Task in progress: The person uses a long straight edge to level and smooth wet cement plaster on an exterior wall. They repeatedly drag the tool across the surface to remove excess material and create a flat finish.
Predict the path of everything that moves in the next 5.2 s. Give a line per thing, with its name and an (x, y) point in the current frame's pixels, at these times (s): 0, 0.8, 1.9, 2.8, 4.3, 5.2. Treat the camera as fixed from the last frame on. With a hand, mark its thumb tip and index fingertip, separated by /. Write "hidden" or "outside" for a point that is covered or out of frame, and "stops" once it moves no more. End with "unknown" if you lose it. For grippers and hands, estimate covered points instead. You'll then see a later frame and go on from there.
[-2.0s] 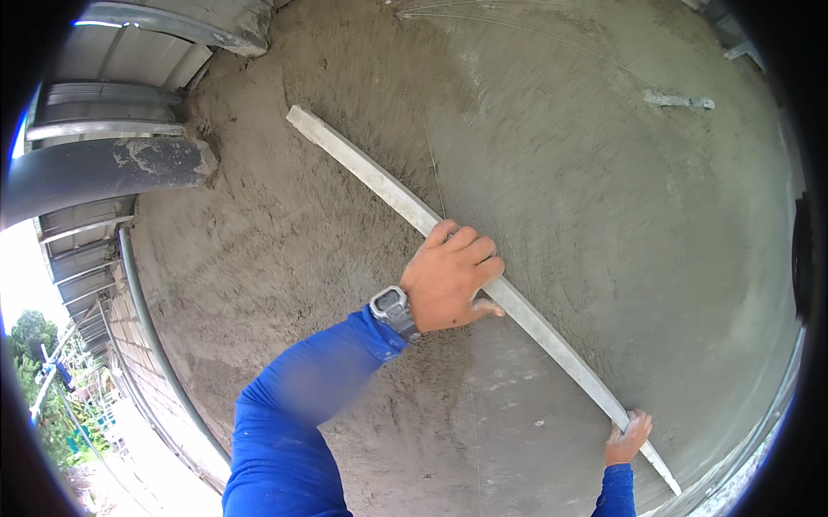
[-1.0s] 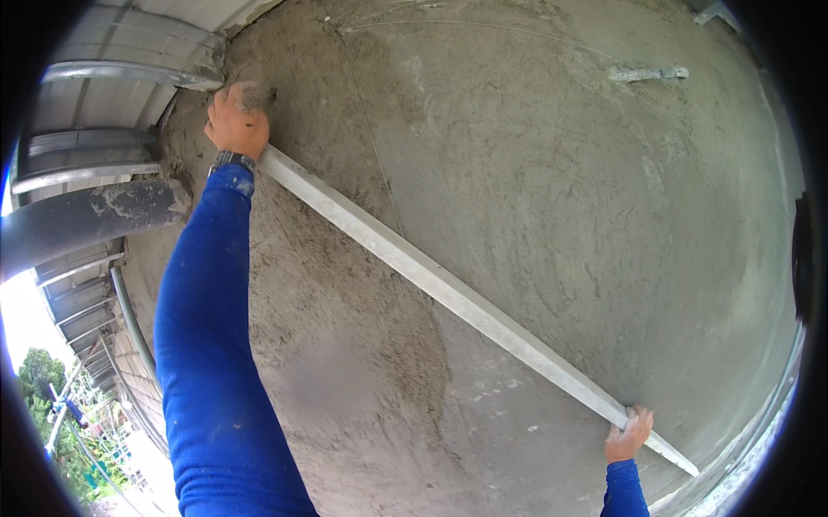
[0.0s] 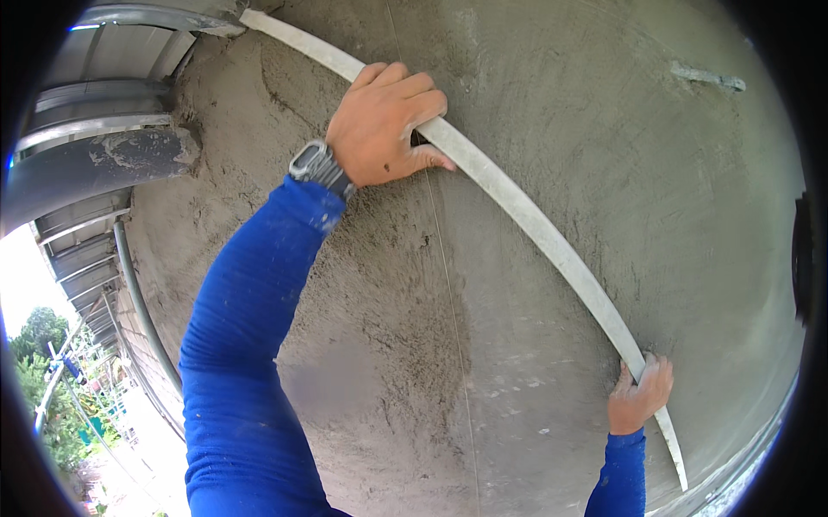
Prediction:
long aluminum straight edge: (520, 207) (513, 207) (480, 233) (467, 232) (505, 222) (452, 204)
left hand: (454, 165)/(438, 113) (438, 159)/(423, 108) (407, 184)/(389, 139) (394, 200)/(376, 148) (452, 215)/(444, 170) (374, 163)/(363, 122)
right hand: (631, 368)/(651, 355) (615, 362)/(638, 351) (597, 382)/(617, 370) (602, 377)/(622, 363) (618, 387)/(635, 377) (572, 339)/(588, 323)

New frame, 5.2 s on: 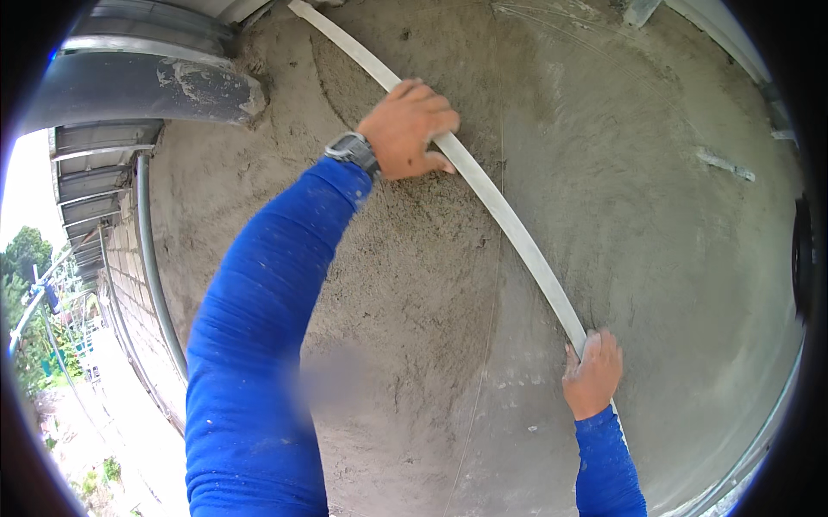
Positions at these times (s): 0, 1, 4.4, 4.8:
long aluminum straight edge: (505, 216) (483, 319) (550, 219) (533, 265)
left hand: (447, 164)/(445, 125) (474, 315)/(474, 291) (483, 184)/(474, 133) (500, 239)/(481, 202)
right hand: (571, 348)/(588, 336) (577, 431)/(592, 414) (633, 344)/(646, 325) (641, 385)/(656, 369)

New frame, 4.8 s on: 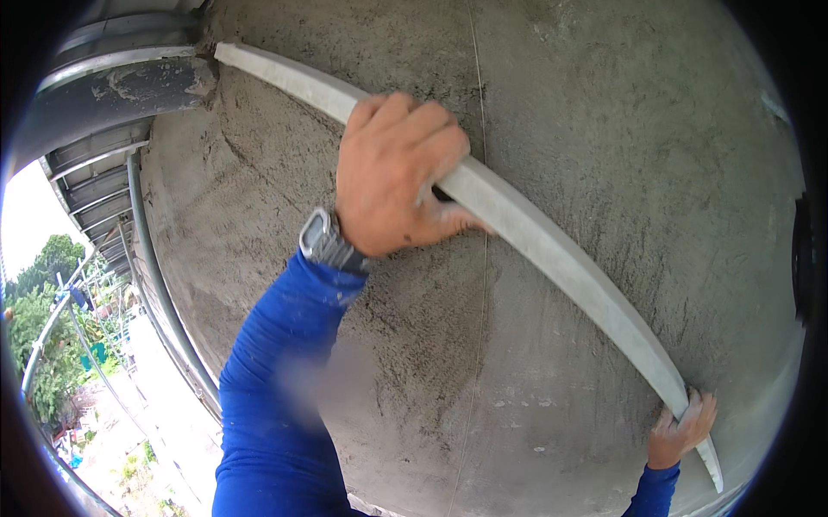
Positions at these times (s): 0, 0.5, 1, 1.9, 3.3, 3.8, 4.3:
long aluminum straight edge: (546, 244) (570, 298) (551, 177) (563, 152) (551, 168) (512, 403) (567, 249)
left hand: (488, 209)/(453, 156) (551, 311)/(544, 266) (432, 133)/(389, 70) (419, 95)/(383, 39) (454, 159)/(413, 95) (490, 417)/(494, 391) (473, 236)/(428, 177)
right hand: (675, 406)/(696, 389) (676, 427)/(693, 411) (686, 334)/(710, 317) (685, 307)/(708, 285) (709, 321)/(731, 305) (669, 449)/(679, 437) (716, 344)/(729, 317)

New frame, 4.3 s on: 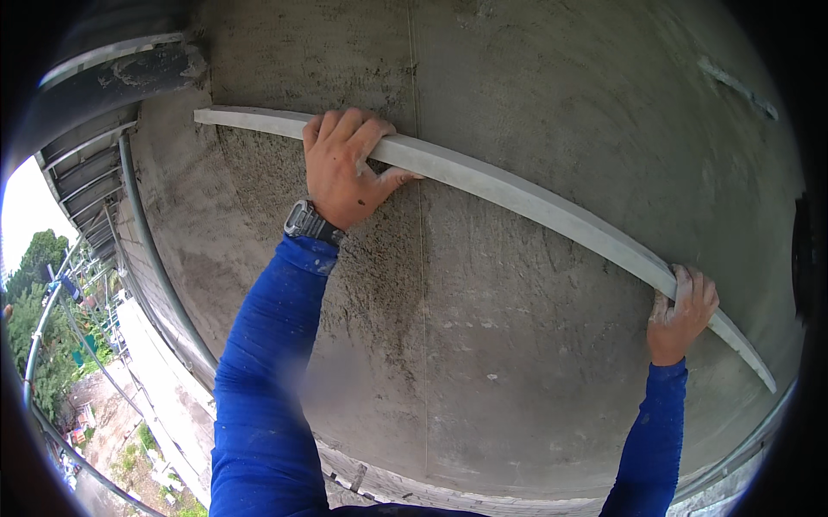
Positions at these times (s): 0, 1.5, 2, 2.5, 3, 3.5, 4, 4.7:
long aluminum straight edge: (502, 187) (439, 260) (486, 306) (456, 190) (434, 328) (500, 244) (430, 192) (536, 197)
left hand: (421, 176)/(385, 133) (389, 243)/(374, 212) (470, 331)/(476, 301) (386, 173)/(364, 136) (413, 336)/(409, 305) (465, 271)/(462, 236) (377, 199)/(362, 159) (506, 213)/(499, 172)
right hand: (669, 292)/(680, 267) (625, 357)/(636, 342) (648, 391)/(661, 375) (627, 316)/(647, 300) (607, 387)/(618, 377) (656, 358)/(675, 345) (623, 315)/(640, 304) (689, 331)/(707, 314)

